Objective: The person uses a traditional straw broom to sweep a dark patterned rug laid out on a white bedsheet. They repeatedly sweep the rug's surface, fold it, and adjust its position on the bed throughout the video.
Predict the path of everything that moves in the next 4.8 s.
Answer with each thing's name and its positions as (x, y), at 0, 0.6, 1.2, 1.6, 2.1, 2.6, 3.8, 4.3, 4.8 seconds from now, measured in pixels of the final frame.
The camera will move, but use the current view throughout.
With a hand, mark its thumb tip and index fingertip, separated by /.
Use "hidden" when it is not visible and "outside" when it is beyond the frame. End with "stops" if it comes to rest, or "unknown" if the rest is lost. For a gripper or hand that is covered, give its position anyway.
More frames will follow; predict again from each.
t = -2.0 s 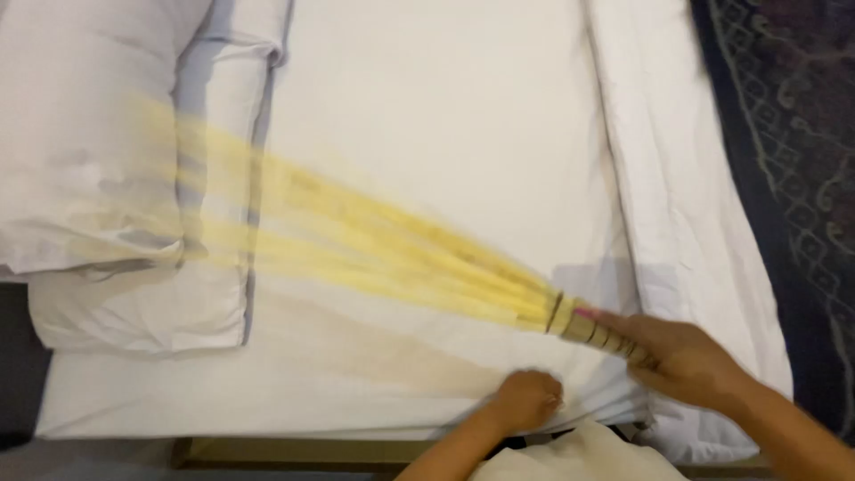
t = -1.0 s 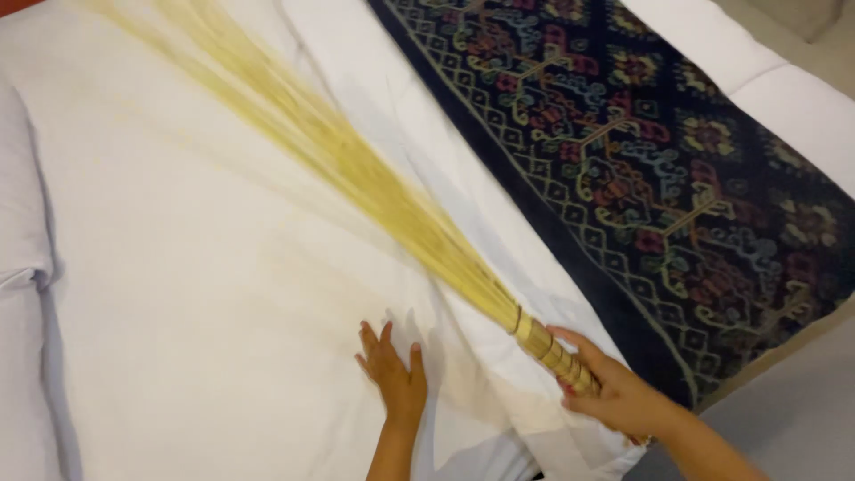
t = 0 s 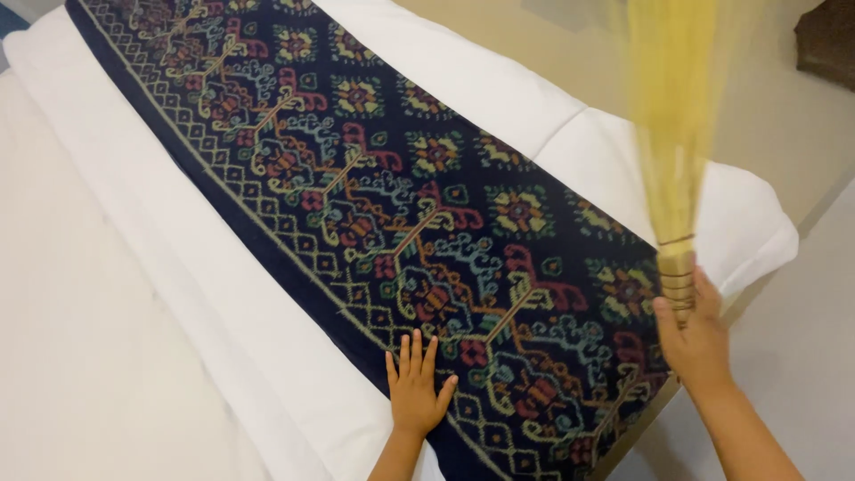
yellow straw hand broom: (673, 140) (801, 266) (755, 243) (508, 241) (536, 181) (450, 244) (432, 294) (330, 306) (518, 183)
dark patterned rug (bed runner): (394, 207) (394, 207) (394, 207) (394, 207) (394, 207) (451, 245) (419, 279) (302, 318) (287, 368)
left hand: (455, 376)/(431, 338) (461, 362)/(437, 326) (468, 362)/(442, 326) (484, 371)/(454, 329) (459, 387)/(445, 355) (430, 314)/(430, 307) (445, 385)/(454, 378) outside outside
right hand: (660, 305)/(701, 269) (783, 322)/(799, 321) (714, 355)/(731, 340) (562, 367)/(577, 330) (548, 331)/(570, 292) (497, 396)/(525, 331) (514, 440)/(521, 390) (436, 382)/(428, 345) (528, 313)/(537, 311)

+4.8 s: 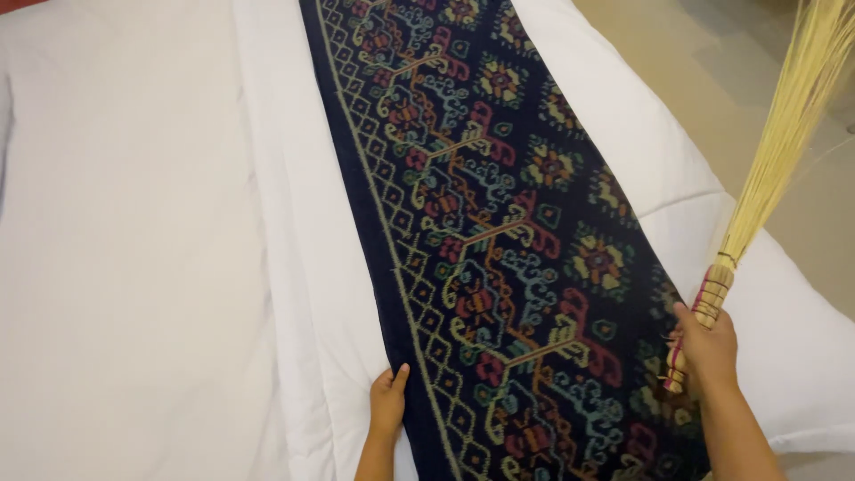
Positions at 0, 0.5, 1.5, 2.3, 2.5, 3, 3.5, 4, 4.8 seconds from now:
yellow straw hand broom: (761, 180) (648, 211) (666, 253) (695, 297) (690, 295) (513, 195) (600, 118) (398, 119) (225, 125)
dark patterned rug (bed runner): (494, 214) (478, 253) (481, 269) (485, 272) (482, 271) (471, 239) (442, 169) (398, 126) (401, 93)
left hand: (404, 369)/(415, 374) (388, 397)/(397, 395) (392, 458)/(399, 450) outside outside (349, 288)/(355, 295) (351, 289)/(357, 296) (357, 322)/(363, 326) (374, 335)/(372, 332)
right hand: (682, 308)/(690, 312) (648, 323)/(663, 307) (682, 387)/(689, 371) (712, 459)/(715, 431) (715, 459)/(714, 430) (552, 341)/(569, 289) (609, 175)/(623, 161) (451, 182)/(451, 158) (340, 163)/(324, 140)

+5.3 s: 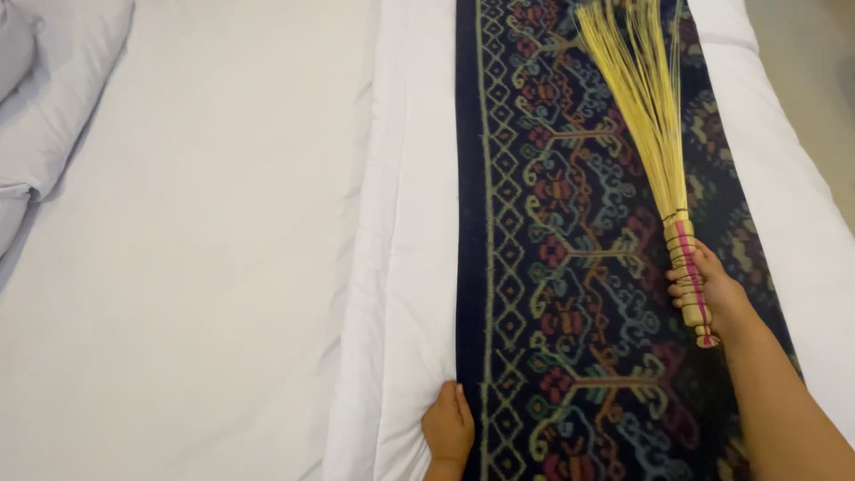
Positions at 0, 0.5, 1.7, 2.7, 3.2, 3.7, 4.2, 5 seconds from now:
yellow straw hand broom: (663, 167) (802, 234) (384, 463) (795, 355) (477, 450) (654, 223) (517, 303) (490, 324)
dark patterned rug (bed runner): (608, 227) (626, 308) (621, 368) (498, 337) stops
left hand: (458, 390)/(458, 390) (454, 383)/(450, 385) outside outside outside outside outside outside
right hand: (697, 250)/(685, 239) (791, 343)/(826, 321) outside outside outside (697, 323)/(706, 295) (681, 334)/(653, 305) (624, 395)/(600, 360)

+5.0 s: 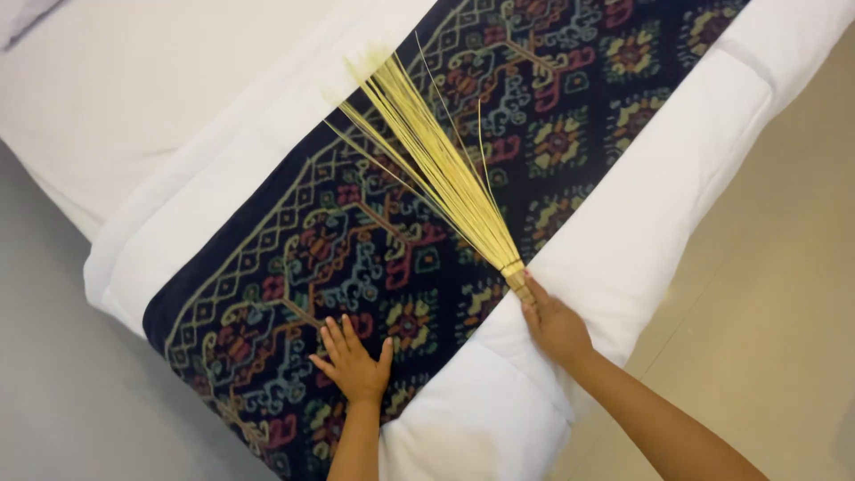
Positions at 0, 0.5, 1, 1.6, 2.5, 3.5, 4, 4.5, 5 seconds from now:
yellow straw hand broom: (461, 200) (300, 399) (548, 181) (562, 96) (543, 79) outside (469, 98) (524, 48) (573, 4)
left hand: (389, 339)/(342, 318) (371, 350)/(325, 327) (308, 401)/(259, 374) (285, 414)/(236, 390) (396, 268)/(350, 269) (397, 270)/(352, 263) (399, 270)/(354, 262) (408, 275)/(364, 268) (415, 132)/(378, 117)
right hand: (526, 305)/(531, 277) (451, 412)/(426, 388) (578, 295)/(583, 266) (628, 187)/(637, 165) (629, 148)/(628, 122) (741, 40)/(753, 34) (583, 125)/(569, 100) unknown

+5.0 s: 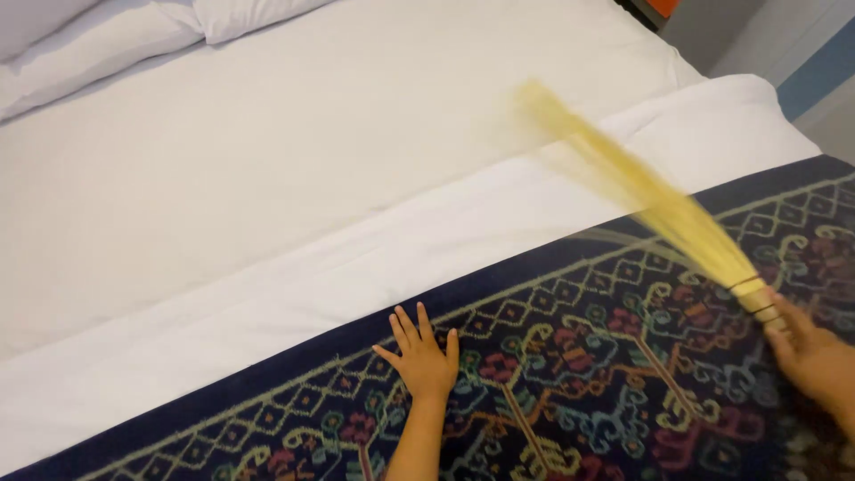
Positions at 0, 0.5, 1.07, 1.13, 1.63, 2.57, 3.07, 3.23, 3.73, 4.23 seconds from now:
yellow straw hand broom: (675, 220) (381, 174) (671, 104) (652, 80) (437, 93) (653, 286) (579, 373) (712, 407) outside outside
left hand: (454, 331)/(417, 306) (460, 327)/(423, 300) (458, 329)/(420, 301) (458, 330)/(420, 302) (463, 331)/(423, 302) (421, 314)/(384, 291) (497, 475)/(456, 426) outside/(493, 478) outside/(494, 475) outside/(501, 477)
right hand: (774, 331)/(768, 299) (503, 248)/(491, 218) (667, 154)/(680, 143) (644, 126)/(649, 124) (493, 127)/(497, 130) (686, 434)/(710, 403) outside outside outside outside

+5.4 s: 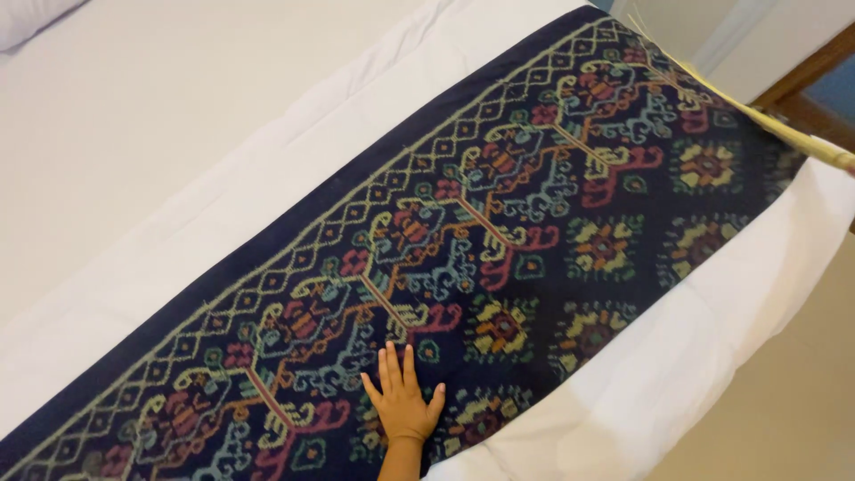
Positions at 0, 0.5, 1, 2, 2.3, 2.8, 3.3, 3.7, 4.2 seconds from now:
yellow straw hand broom: hidden hidden (743, 262) (304, 286) (359, 261) (254, 297) (125, 376) (282, 258) (144, 443)
left hand: (442, 385)/(407, 348) (439, 384)/(404, 348) (434, 378)/(397, 339) (267, 450)/(227, 431) outside outside outside outside outside

